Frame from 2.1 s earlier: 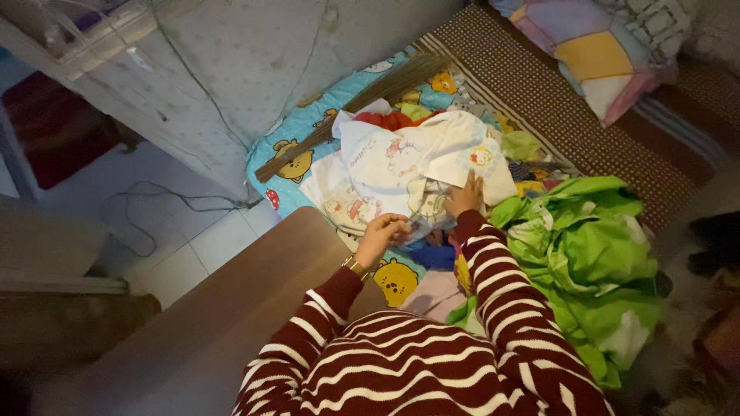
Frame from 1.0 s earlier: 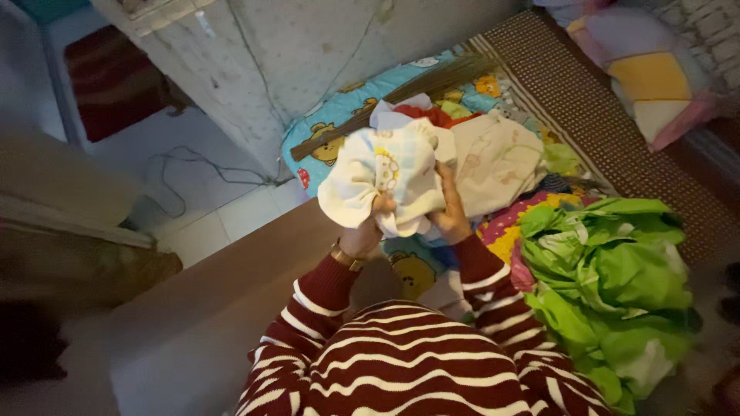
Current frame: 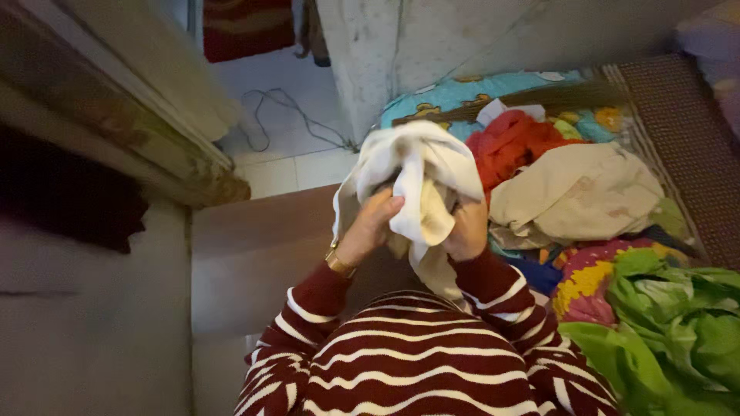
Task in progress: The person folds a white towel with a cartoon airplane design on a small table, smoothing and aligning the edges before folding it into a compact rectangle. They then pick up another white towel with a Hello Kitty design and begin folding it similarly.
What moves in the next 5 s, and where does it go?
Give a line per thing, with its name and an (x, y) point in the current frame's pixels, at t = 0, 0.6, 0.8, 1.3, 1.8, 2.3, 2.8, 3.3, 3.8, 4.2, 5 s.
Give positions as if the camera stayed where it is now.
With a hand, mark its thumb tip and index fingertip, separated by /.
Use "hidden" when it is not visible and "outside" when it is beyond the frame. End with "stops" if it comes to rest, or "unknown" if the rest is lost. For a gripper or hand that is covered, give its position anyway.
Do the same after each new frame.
white towel with cartoon airplane print: (414, 191) (342, 222) (319, 232) (293, 237) (284, 250) (279, 251) (281, 261) (301, 240) (275, 261) (291, 241) (284, 254)
left hand: (396, 200)/(411, 180) (326, 228)/(331, 208) (289, 216)/(306, 220) (244, 206)/(257, 206) (278, 230)/(265, 231) (252, 207)/(263, 201) (263, 222)/(266, 214) (257, 218)/(264, 210) (261, 221)/(262, 207) (253, 219)/(255, 210) (267, 223)/(267, 209)
right hand: (433, 196)/(434, 166) (349, 199)/(349, 169) (316, 221)/(314, 185) (313, 203)/(313, 172) (297, 206)/(300, 171) (289, 220)/(287, 170) (291, 203)/(282, 195) (336, 162)/(333, 152) (285, 216)/(270, 203) (351, 173)/(341, 169) (310, 202)/(306, 201)

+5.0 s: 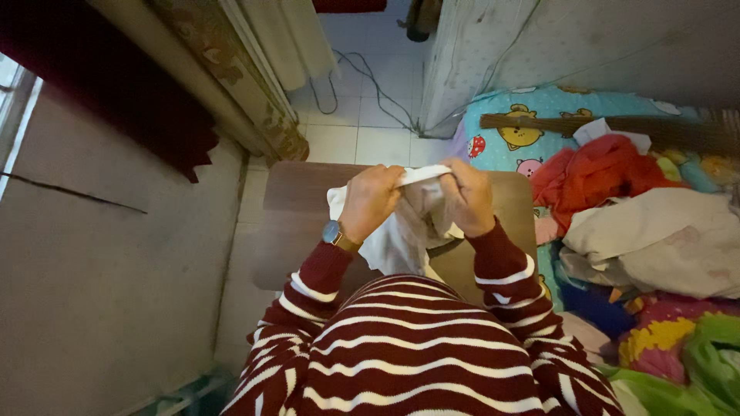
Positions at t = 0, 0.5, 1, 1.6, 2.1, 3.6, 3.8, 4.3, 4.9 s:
white towel with cartoon airplane print: (407, 220) (424, 211) (433, 196) (415, 215) (403, 219) (437, 231) (437, 232) (419, 223) (421, 220)
left hand: (398, 186)/(403, 172) (390, 186)/(395, 173) (360, 172)/(359, 168) (403, 182)/(409, 170) (390, 179)/(399, 173) (421, 199)/(432, 182) (423, 193)/(426, 179) (400, 184)/(408, 174) (402, 190)/(412, 177)
right hand: (446, 174)/(440, 172) (507, 157)/(493, 157) (572, 148)/(562, 140) (459, 177)/(452, 160) (431, 207)/(436, 201) (519, 195)/(494, 191) (518, 212)/(483, 207) (487, 191)/(478, 169) (459, 169)/(449, 167)

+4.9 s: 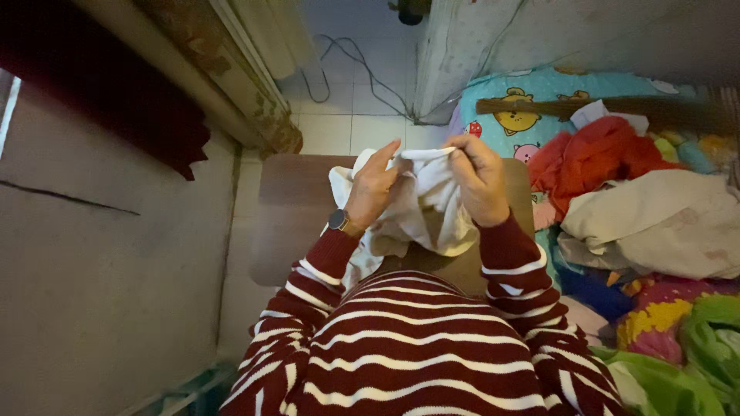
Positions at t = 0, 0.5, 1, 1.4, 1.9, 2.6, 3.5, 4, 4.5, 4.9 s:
white towel with cartoon airplane print: (416, 208) (417, 218) (416, 216) (419, 218) (412, 218) (400, 198) (412, 187) (432, 209) (424, 186) (404, 210)
left hand: (397, 177)/(406, 164) (413, 190)/(422, 179) (400, 169)/(399, 154) (401, 180)/(409, 169) (397, 171)/(393, 159) (350, 147)/(346, 141) (331, 145)/(322, 137) (376, 235)/(385, 221) (386, 197)/(399, 187) (394, 185)/(398, 164)
right hand: (454, 153)/(443, 152) (446, 163)/(450, 151) (442, 169)/(445, 159) (442, 174)/(448, 139) (440, 156)/(437, 155) (460, 168)/(460, 155) (545, 153)/(529, 156) (523, 152)/(534, 137) (481, 126)/(497, 107) (440, 167)/(439, 146)

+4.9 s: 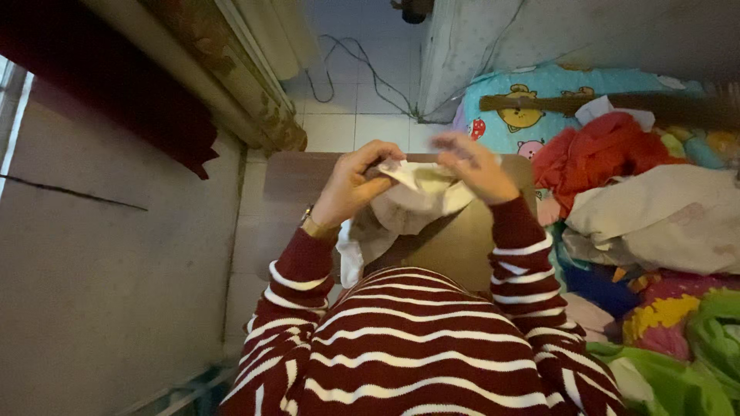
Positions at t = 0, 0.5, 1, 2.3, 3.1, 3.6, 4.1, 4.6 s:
white towel with cartoon airplane print: (405, 205) (403, 203) (396, 193) (425, 179) (398, 187) (379, 158) (374, 164) (358, 165)
left hand: (394, 180)/(398, 159) (400, 164)/(396, 154) (384, 147)/(381, 141) (389, 233)/(406, 223) (383, 165)/(388, 153) (316, 120)/(315, 106) (330, 108)/(330, 93) (297, 94)/(295, 80)
right hand: (442, 162)/(441, 141) (423, 166)/(426, 155) (419, 187)/(422, 180) (474, 115)/(476, 89) (441, 153)/(441, 150) (461, 166)/(475, 141) (413, 198)/(411, 191) (421, 220)/(416, 206)

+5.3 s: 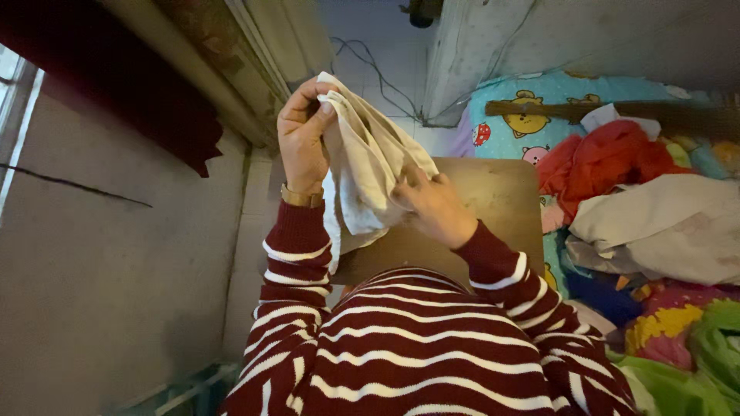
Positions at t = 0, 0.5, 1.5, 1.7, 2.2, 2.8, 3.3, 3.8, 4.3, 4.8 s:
white towel with cartoon airplane print: (368, 162) (369, 158) (447, 161) (459, 167) (454, 112) (415, 202) (408, 182) (372, 160) (407, 147) (419, 186)
left hand: (330, 103)/(328, 88) (300, 96)/(297, 81) (321, 111)/(319, 95) (331, 114)/(328, 99) (315, 92)/(308, 69) (360, 246)/(375, 230) (414, 206)/(420, 198) (342, 121)/(349, 118) (294, 92)/(293, 84) (308, 214)/(315, 212)
right hand: (408, 215)/(395, 195) (445, 184)/(445, 160) (580, 124)/(607, 122) (578, 122)/(609, 102) (614, 88)/(621, 88) (476, 258)/(463, 245) (422, 209)/(424, 187) (432, 190)/(436, 182) (544, 145)/(542, 130) (490, 227)/(481, 220)

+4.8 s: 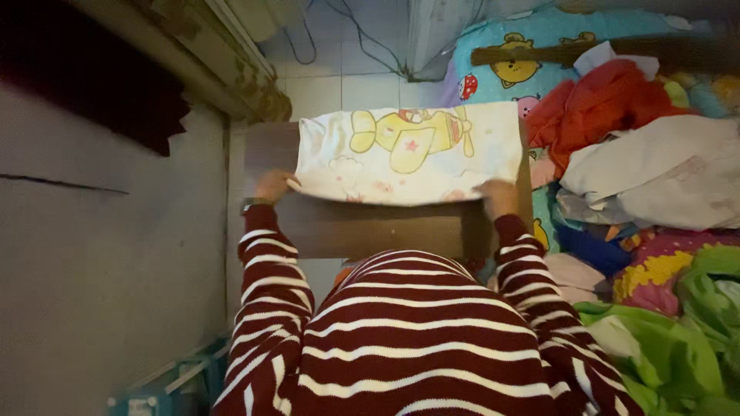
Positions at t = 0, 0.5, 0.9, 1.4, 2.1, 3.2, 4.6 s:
white towel with cartoon airplane print: (407, 155) (409, 162) (405, 170) (402, 170) (404, 168) (422, 126) (411, 165)
left hand: (292, 193)/(300, 191) (327, 194)/(324, 179) (312, 202)/(300, 197) (304, 199)/(294, 198) (303, 203)/(302, 201) (255, 109)/(246, 97) (299, 191)/(295, 182)
right hand: (484, 192)/(474, 186) (499, 175)/(519, 159) (479, 181)/(489, 170) (481, 204)/(496, 186) (486, 190)/(495, 177) (593, 75)/(600, 63) (529, 177)/(538, 170)

